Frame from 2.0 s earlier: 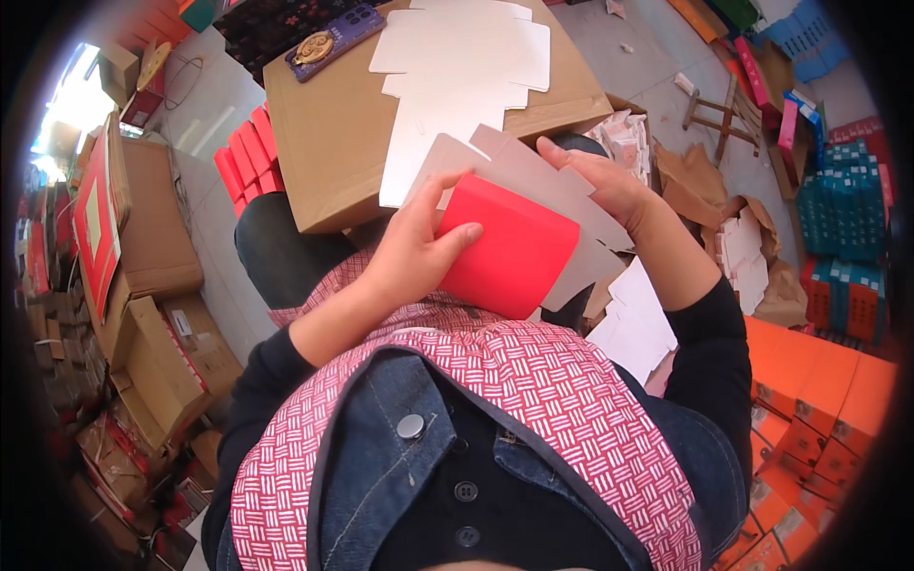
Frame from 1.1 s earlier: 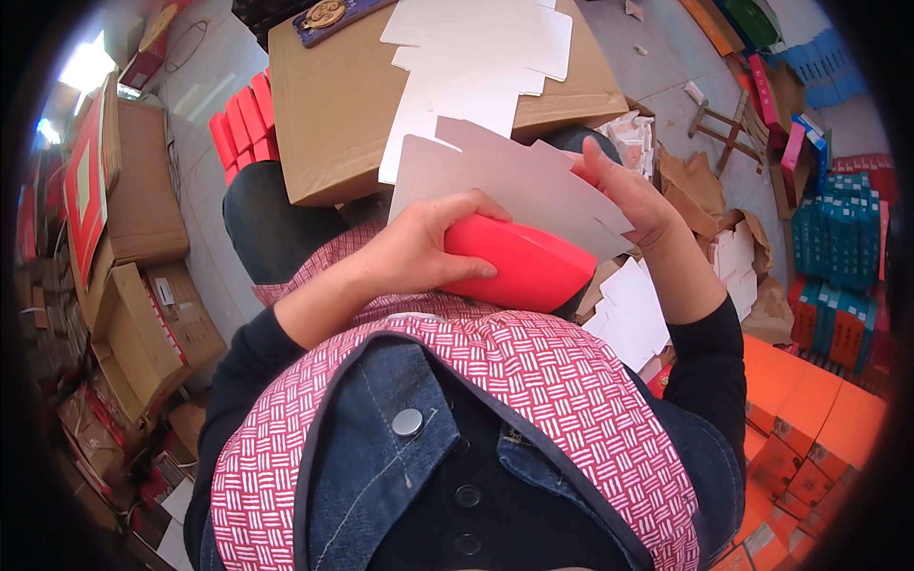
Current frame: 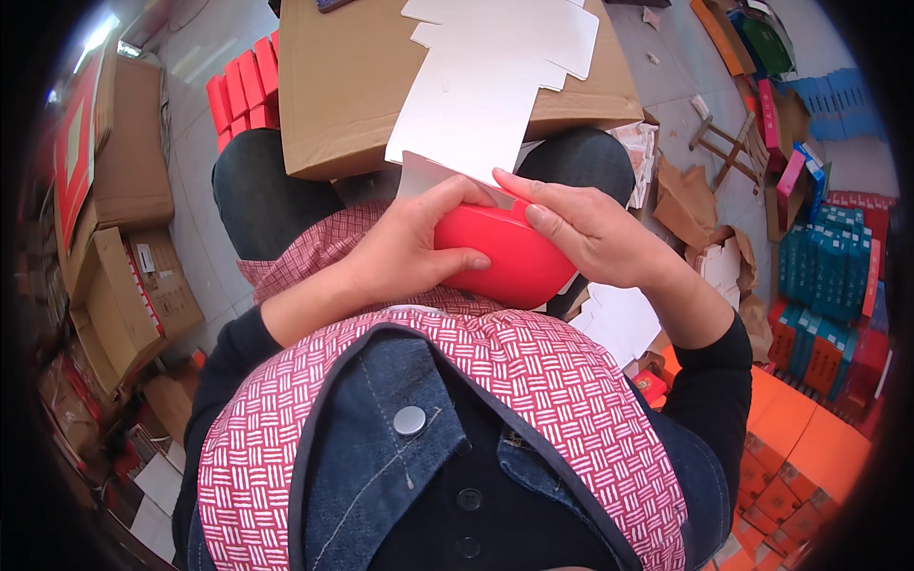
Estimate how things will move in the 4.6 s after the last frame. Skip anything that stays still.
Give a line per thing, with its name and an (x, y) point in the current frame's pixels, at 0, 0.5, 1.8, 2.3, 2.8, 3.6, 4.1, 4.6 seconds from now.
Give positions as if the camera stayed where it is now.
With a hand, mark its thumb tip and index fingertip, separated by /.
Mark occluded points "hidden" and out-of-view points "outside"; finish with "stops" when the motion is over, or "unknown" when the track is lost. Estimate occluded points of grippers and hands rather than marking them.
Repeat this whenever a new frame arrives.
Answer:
red cardboard box with white interior: (503, 246) (497, 240) (484, 241) (482, 243) (478, 248) (410, 98) (425, 110) (425, 186)
left hand: (488, 264)/(491, 207) (490, 242)/(483, 213) (480, 208)/(490, 202) (479, 211)/(488, 203) (475, 217)/(485, 209) (388, 107)/(311, 30) (358, 57)/(372, 19) (355, 112)/(379, 109)
right hand: (532, 209)/(505, 174) (530, 211)/(507, 171) (550, 235)/(513, 192) (548, 244)/(506, 199) (538, 260)/(498, 212) (484, 109)/(513, 28) (506, 57)/(490, 20) (495, 111)/(480, 116)

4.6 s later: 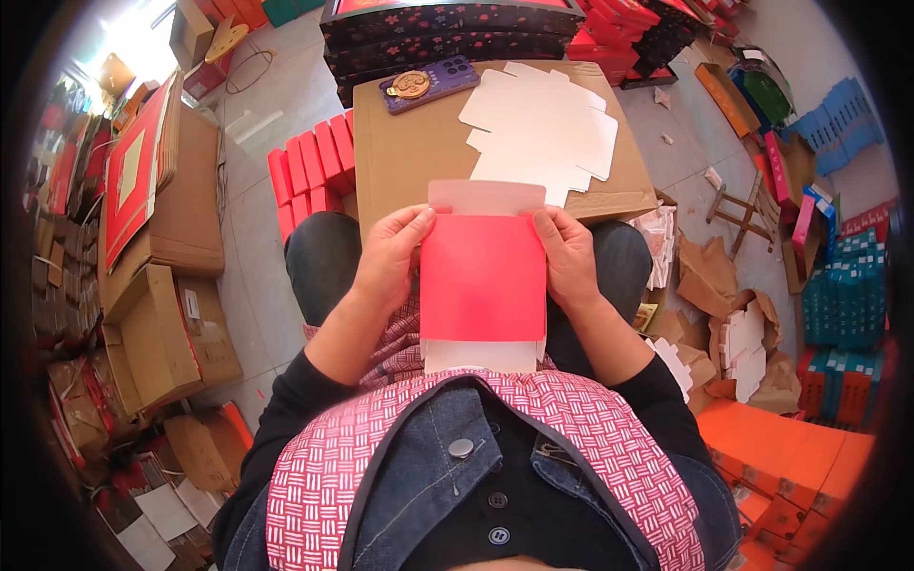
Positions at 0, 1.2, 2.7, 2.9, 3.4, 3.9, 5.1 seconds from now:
red cardboard box with white interior: (483, 274) (498, 300) (467, 311) (465, 310) (462, 303) (414, 190) (436, 157)
left hand: (428, 209)/(446, 208) (460, 244)/(463, 227) (493, 255)/(490, 248) (499, 253)/(495, 248) (472, 275)/(478, 230) (369, 163)/(381, 171) (378, 180)/(402, 153)
right hand: (538, 213)/(526, 216) (499, 236)/(476, 225) (517, 239)/(507, 240) (513, 238)/(501, 238) (512, 265)/(502, 243) (628, 273)/(630, 275) (514, 172)/(546, 125)

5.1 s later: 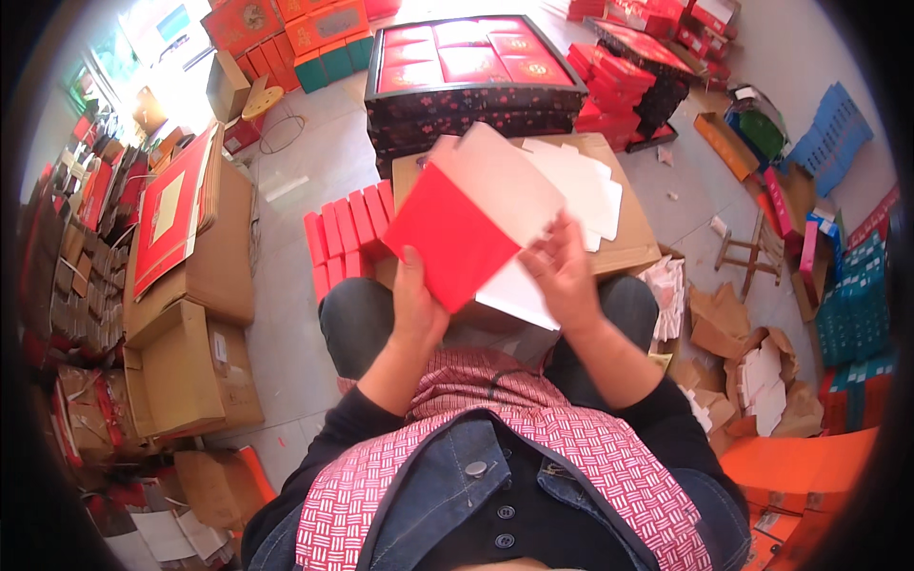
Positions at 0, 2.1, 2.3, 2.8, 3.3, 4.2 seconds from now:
red cardboard box with white interior: (460, 228) (522, 359) (521, 363) (516, 364) (518, 370) (514, 379)
left hand: (412, 248)/(430, 225) (506, 345)/(487, 312) (505, 346)/(492, 321) (497, 335)/(481, 313) (504, 342)/(496, 322) (528, 328)/(518, 322)
right hand: (526, 237)/(549, 196) (525, 317)/(492, 294) (527, 318)/(495, 300) (515, 294)/(511, 297) (549, 310)/(541, 295) (542, 326)/(534, 306)

